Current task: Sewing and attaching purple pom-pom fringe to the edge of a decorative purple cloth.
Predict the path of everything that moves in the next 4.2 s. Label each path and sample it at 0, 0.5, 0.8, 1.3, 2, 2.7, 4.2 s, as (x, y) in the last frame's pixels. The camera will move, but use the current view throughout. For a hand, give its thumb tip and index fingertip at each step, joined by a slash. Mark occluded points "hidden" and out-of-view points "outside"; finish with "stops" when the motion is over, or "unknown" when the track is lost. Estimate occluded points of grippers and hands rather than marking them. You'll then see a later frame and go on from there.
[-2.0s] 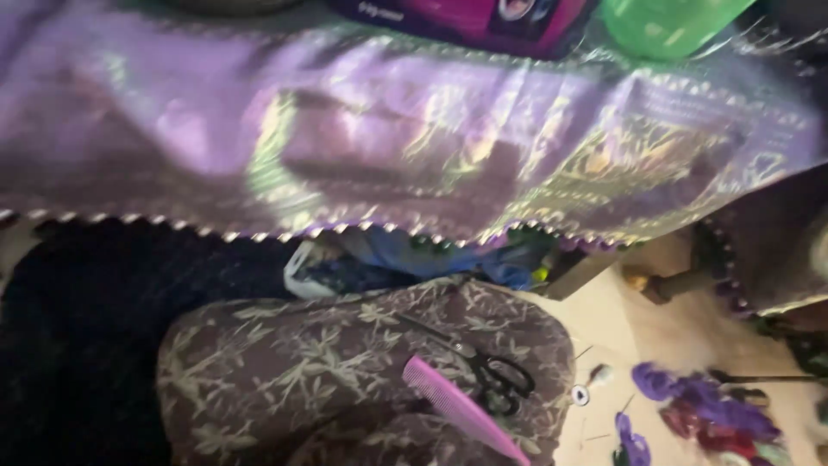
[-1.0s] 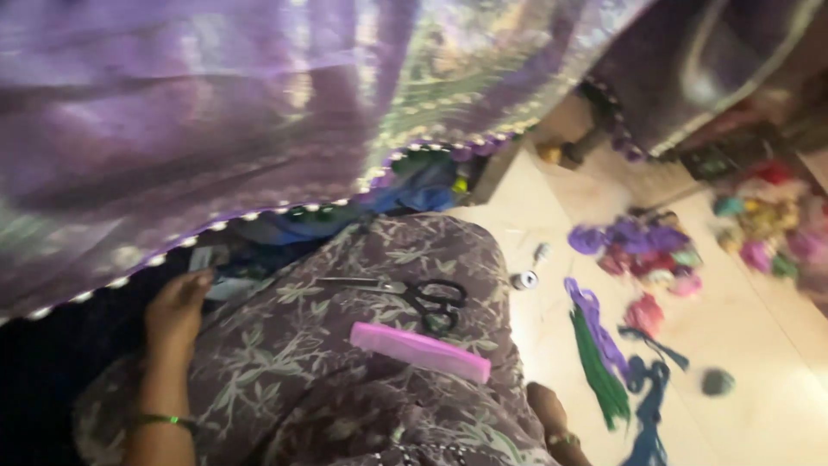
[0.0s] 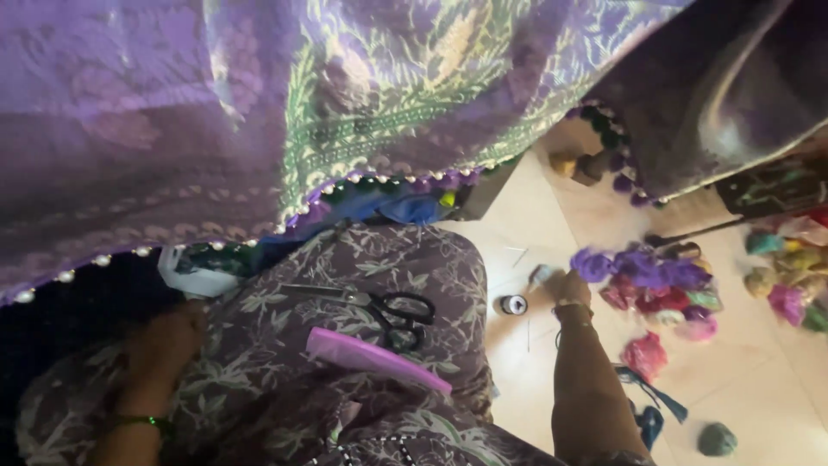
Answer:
purple tassel thread bundle: (579, 324) (596, 323) (514, 331) (236, 359) (306, 321) (352, 238) (299, 285)
purple patterned cloth with beaded edge: (220, 110) (220, 110) (220, 110) (220, 110) (220, 110) (208, 119) (199, 99)
left hand: (199, 314)/(197, 315) (205, 312)/(205, 304) (223, 305)/(223, 296) (241, 385)/(234, 387) (219, 308)/(212, 264) (296, 268)/(299, 258) (276, 267)/(283, 263)
right hand: (554, 275)/(567, 278) (640, 306)/(636, 299) (576, 272)/(560, 267) (312, 278)/(311, 272) (330, 286)/(326, 276) (349, 229)/(342, 233) (305, 272)/(304, 248)

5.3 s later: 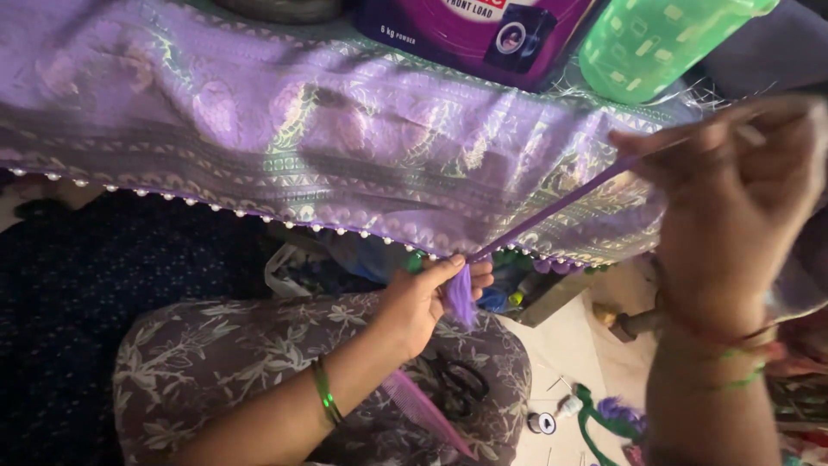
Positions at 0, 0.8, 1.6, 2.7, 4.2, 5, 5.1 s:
pink comb: (426, 413) (426, 413) (426, 413) (421, 428) (497, 300) (388, 406) (397, 403)
purple tassel thread bundle: (537, 217) (472, 349) (444, 289) (439, 292) (436, 265) (444, 272) (444, 274)
purple patterned cloth with beaded edge: (408, 149) (400, 159) (384, 162) (419, 199) (403, 125) (406, 131) (406, 131)
left hand: (456, 259)/(471, 261) (450, 276)/(449, 286) (433, 290)/(434, 288) (456, 271)/(456, 281) (448, 243)/(451, 251) (444, 265)/(452, 272) (444, 274)/(452, 281)
right hand: (711, 125)/(723, 122) (536, 426)/(522, 421) (452, 256)/(442, 277) (427, 403)/(431, 387) (506, 308)/(479, 289) (421, 392)/(419, 371) (463, 322)/(463, 314)

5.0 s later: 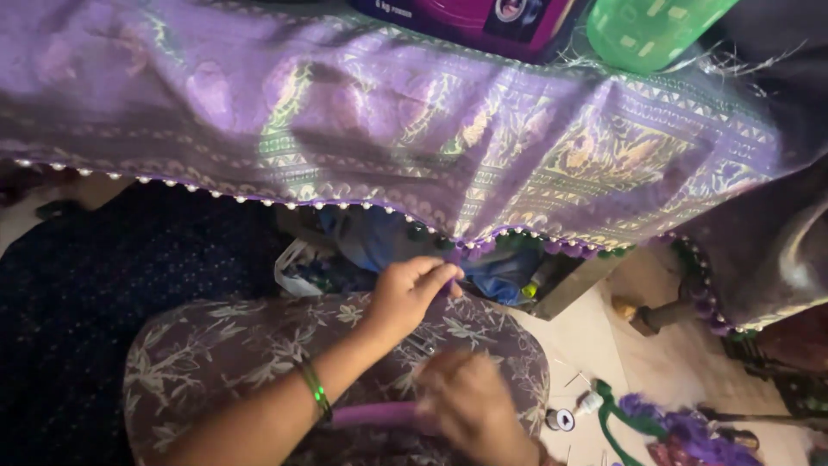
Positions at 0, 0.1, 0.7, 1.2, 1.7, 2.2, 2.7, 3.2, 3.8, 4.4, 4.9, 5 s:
purple tassel thread bundle: (452, 274) (452, 277) (470, 294) (463, 345) (462, 295) (468, 315) (451, 285) (452, 282) (451, 286) (450, 295) stops
purple patterned cloth with beaded edge: (408, 129) (408, 129) (403, 160) (417, 160) (414, 161) (413, 162) (405, 153) (408, 149) (402, 152) stops
thin silver thread: hidden hidden hidden hidden (695, 80) (503, 269) (487, 290) (463, 315) (488, 295) (443, 289) (470, 302) (484, 304)
left hand: (451, 267)/(460, 274) (451, 277)/(460, 284) (454, 294)/(447, 283) (473, 287)/(479, 293) (466, 283)/(474, 284) (473, 285)/(478, 288) (456, 270)/(465, 273) (443, 266)/(453, 265) (443, 266)/(456, 267) (449, 272)/(461, 278) stops
right hand: (430, 401)/(427, 379) (471, 327)/(472, 318) (477, 281)/(461, 284) (469, 315)/(463, 318) (734, 76)/(728, 67) (522, 291)/(522, 280) (508, 310)/(508, 300) (484, 334)/(488, 327) (621, 329)/(599, 338) (451, 345)/(441, 297) (503, 360)/(506, 323) (506, 353)/(508, 316)

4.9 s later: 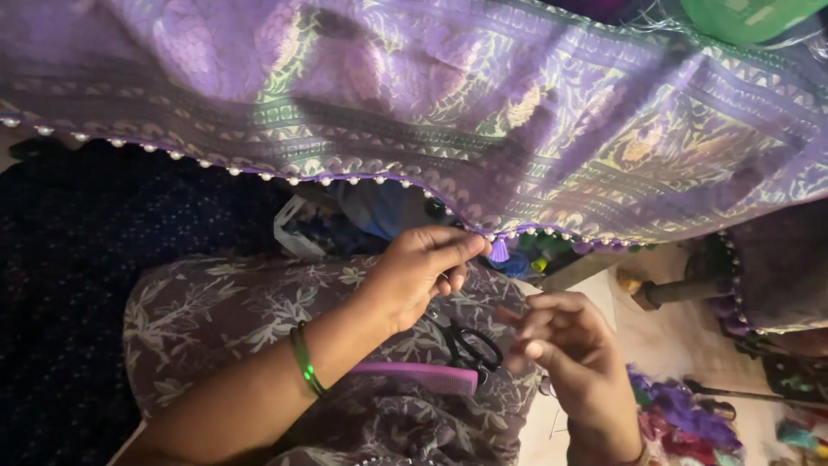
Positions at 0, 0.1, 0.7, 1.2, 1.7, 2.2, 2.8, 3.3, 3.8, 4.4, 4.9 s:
purple tassel thread bundle: (471, 269) (470, 272) hidden hidden (468, 227) (444, 283) (440, 288) (437, 292) (456, 281) (478, 269) (478, 275)
purple patterned cloth with beaded edge: (440, 97) (437, 101) (428, 105) (430, 83) (435, 84) (441, 99) (459, 103) (462, 95) (460, 101) (457, 91) (469, 88)
thin silver thread: (494, 281) (510, 286) (494, 256) (482, 241) (467, 225) (484, 251) (480, 253) (476, 255) (487, 249) (498, 243) (495, 245)
left hand: (474, 245)/(485, 249) (473, 244)/(484, 249) (490, 269)/(491, 267) (463, 234)/(469, 228) (465, 239)/(463, 234) (469, 257)/(476, 249) (451, 252)/(452, 241) (457, 256)/(465, 249) (461, 251)/(458, 242) (490, 249)/(488, 240) (487, 223)/(493, 234)
right hand: (525, 349)/(533, 308) (530, 342)/(537, 301) (518, 254)/(510, 240) (462, 223)/(446, 210) (472, 224)/(456, 202) (519, 279)/(508, 262) (457, 221)/(455, 213) (498, 269)/(495, 256) (473, 240)/(455, 224) (512, 243)/(511, 241) (510, 245)/(505, 249)

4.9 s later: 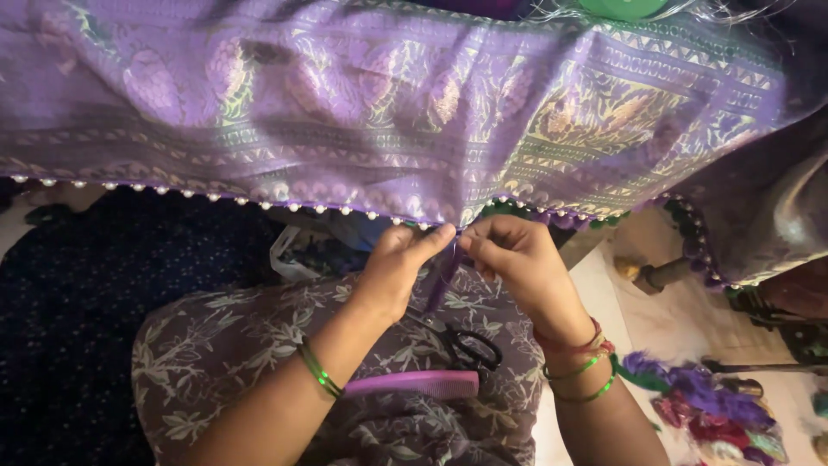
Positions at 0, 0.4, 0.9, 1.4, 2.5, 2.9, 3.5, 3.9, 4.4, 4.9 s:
purple tassel thread bundle: (444, 274) (445, 263) (441, 272) (424, 281) (441, 246) (438, 252) (435, 261) (433, 267) (448, 261) (442, 249)
thin silver thread: (455, 245) (451, 248) (445, 250) (451, 249) (455, 254) (454, 250) (449, 257) (441, 255) (443, 252) (445, 249)
left hand: (443, 225)/(452, 235) (420, 231)/(423, 250) (438, 268)/(429, 257) (422, 232)/(428, 235) (449, 258)/(443, 252) (447, 256)/(445, 254) (443, 261)/(439, 257) (443, 281)/(441, 271) (421, 253)/(452, 219) (434, 248)/(424, 246)
right hand: (468, 242)/(466, 247) (464, 245)/(460, 246) (462, 245)/(457, 244) (460, 248)/(457, 248) (467, 267)/(465, 257) (462, 252)/(463, 233) (459, 267)/(457, 251) (465, 244)/(464, 235) (457, 268)/(460, 262) (472, 261)/(461, 248)

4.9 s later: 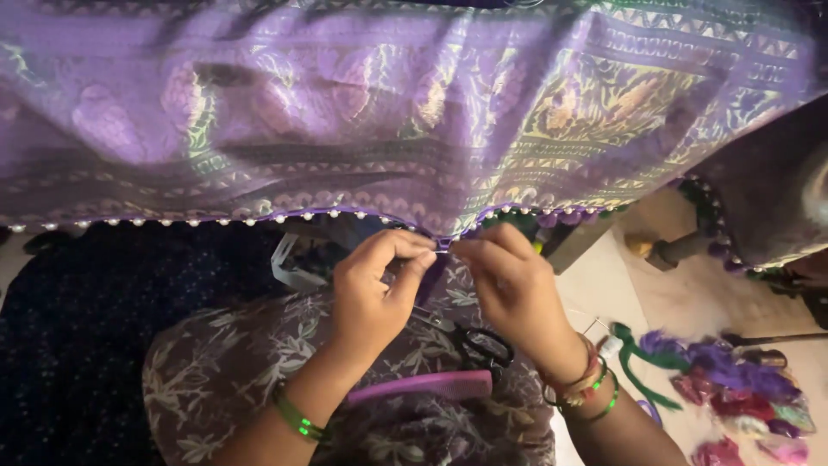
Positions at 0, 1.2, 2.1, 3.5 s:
left hand: (430, 252)/(420, 251) (442, 253)/(434, 247) (440, 262)/(433, 256) (430, 269)/(425, 267)
right hand: (472, 262)/(460, 249) (460, 250)/(462, 222) (457, 264)/(458, 247) (458, 273)/(460, 270)

